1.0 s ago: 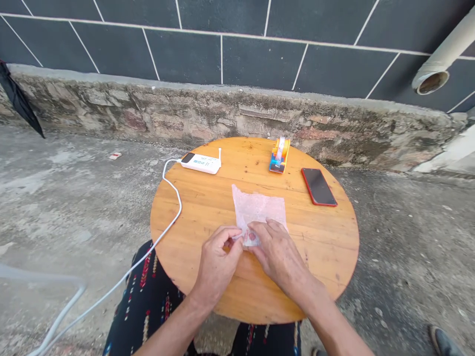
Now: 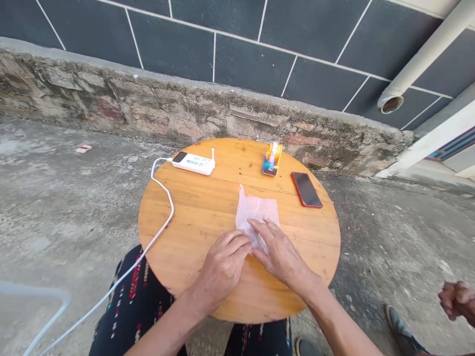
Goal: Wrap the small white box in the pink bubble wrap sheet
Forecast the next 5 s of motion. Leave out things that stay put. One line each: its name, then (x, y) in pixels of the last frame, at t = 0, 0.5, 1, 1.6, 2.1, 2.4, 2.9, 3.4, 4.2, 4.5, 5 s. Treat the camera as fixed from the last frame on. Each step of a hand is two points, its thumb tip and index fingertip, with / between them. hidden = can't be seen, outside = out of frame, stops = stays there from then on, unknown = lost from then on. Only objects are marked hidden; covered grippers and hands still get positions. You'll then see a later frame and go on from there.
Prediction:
pink bubble wrap sheet: (256, 215) (255, 215) (263, 225) (260, 225) (257, 225) (256, 222) (252, 218) stops
left hand: (248, 251)/(258, 247) (245, 257)/(259, 250) (245, 253)/(260, 252) (239, 263)/(260, 256) (243, 255)/(257, 257) (244, 253)/(258, 257) (244, 253)/(258, 258) (244, 253)/(256, 260) (247, 251)/(256, 256) (249, 250)/(255, 256) (241, 249)/(255, 254)
right hand: (257, 246)/(248, 221) (258, 250)/(247, 223) (306, 247)/(297, 241) (279, 244)/(279, 243) (266, 243)/(271, 248) (267, 244)/(274, 250) (263, 244)/(261, 234) (260, 248)/(260, 225) (265, 255)/(263, 235) (262, 251)/(260, 237) (257, 253)/(255, 237)

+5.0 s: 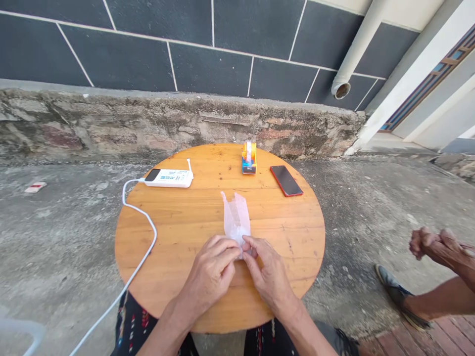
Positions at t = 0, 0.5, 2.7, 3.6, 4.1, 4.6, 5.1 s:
left hand: (230, 256)/(245, 256) (228, 238)/(238, 236) (230, 266)/(236, 241) (233, 265)/(246, 250) (234, 260)/(243, 252) (231, 256)/(244, 249) (228, 253)/(244, 248)
right hand: (248, 255)/(242, 240) (249, 253)/(239, 242) (246, 254)/(242, 247) (253, 266)/(236, 247) (259, 262)/(241, 243) (244, 237)/(234, 235) (245, 237)/(241, 235)

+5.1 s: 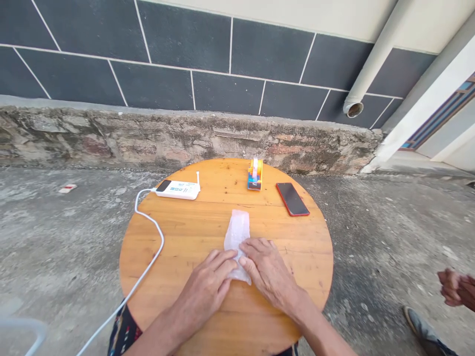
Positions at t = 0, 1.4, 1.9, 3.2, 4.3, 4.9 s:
pink bubble wrap sheet: (237, 241) (240, 245) (238, 244) (236, 245) (236, 251) (237, 250)
small white box: (239, 265) (240, 255) (239, 253) (236, 245) (237, 251) (238, 251)
left hand: (225, 273)/(241, 269) (233, 256)/(240, 252) (234, 254)/(240, 248) (232, 233)/(228, 249) (230, 255)/(239, 251) (231, 257)/(240, 251)
right hand: (243, 257)/(239, 255) (252, 253)/(243, 247) (238, 268)/(234, 247) (240, 238)/(238, 237) (241, 228)/(240, 226) (242, 225)/(244, 230)

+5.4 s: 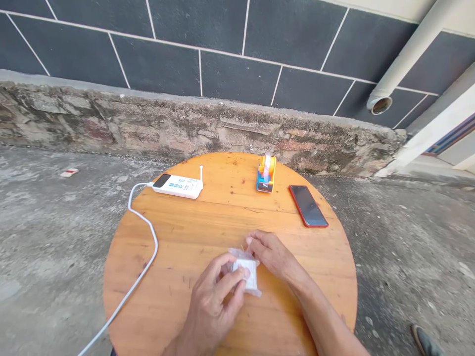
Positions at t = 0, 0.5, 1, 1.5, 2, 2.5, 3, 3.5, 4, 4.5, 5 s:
left hand: (236, 280)/(248, 275) (238, 281)/(250, 275) (240, 279)/(251, 276) (240, 285)/(250, 274) (239, 283)/(249, 273) (238, 284)/(248, 274) (240, 283)/(247, 272) (238, 282)/(244, 276) (238, 286)/(246, 279) (226, 294)/(228, 250) (231, 285)/(233, 246)
right hand: (248, 239)/(247, 251) (242, 244)/(245, 251) (246, 239)/(239, 234) (248, 237)/(243, 229) (250, 246)/(246, 244) (250, 253)/(245, 250) (253, 261)/(244, 267) (259, 272)/(241, 273) (276, 331)/(264, 318) (269, 319)/(276, 283) (251, 285)/(260, 252)

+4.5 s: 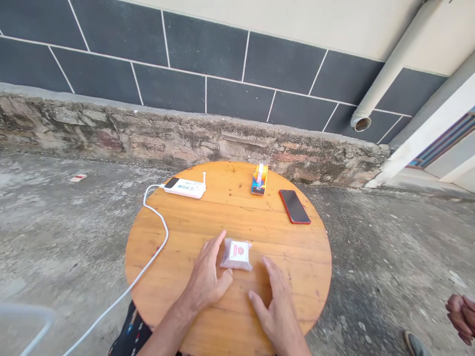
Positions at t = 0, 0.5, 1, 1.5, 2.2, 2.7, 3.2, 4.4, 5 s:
left hand: (223, 267)/(226, 233) (227, 262)/(230, 231) (220, 262)/(222, 234) (224, 262)/(228, 236) (229, 261)/(238, 245) (227, 259)/(231, 244) (233, 264)/(237, 246) stops
right hand: (257, 290)/(263, 260) (244, 264)/(251, 238) (259, 281)/(266, 255) (256, 277)/(259, 253) (254, 268)/(250, 244) (264, 272)/(261, 258) (262, 263)/(257, 260) (250, 238)/(248, 244) (252, 233)/(251, 238)

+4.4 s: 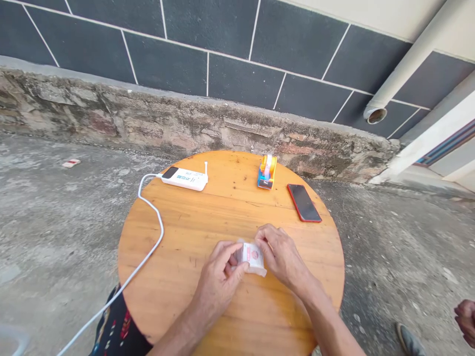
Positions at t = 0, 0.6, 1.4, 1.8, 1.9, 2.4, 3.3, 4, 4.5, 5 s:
pink bubble wrap sheet: (252, 258) (253, 258) (254, 251) (255, 252) (255, 253) (253, 255) (253, 266) (262, 248) (256, 252) (253, 251)
small white box: (252, 256) (254, 257) (254, 261) (255, 269) (255, 273) (252, 282) (258, 275) stops
left hand: (242, 262)/(246, 248) (242, 264)/(247, 250) (237, 269)/(245, 253) (241, 283)/(254, 266) (242, 285)/(254, 267) (244, 296)/(261, 279) (239, 222)/(239, 224) (245, 214)/(241, 218) (245, 232)/(239, 238) (223, 236)/(218, 228)
right hand: (260, 239)/(258, 246) (263, 234)/(261, 240) (267, 215)/(266, 220) (267, 203)/(268, 210) (266, 202)/(267, 208) (262, 199)/(262, 205) (245, 223)/(253, 225) (283, 227)/(289, 239) (282, 241)/(282, 226) (282, 248)/(275, 233)

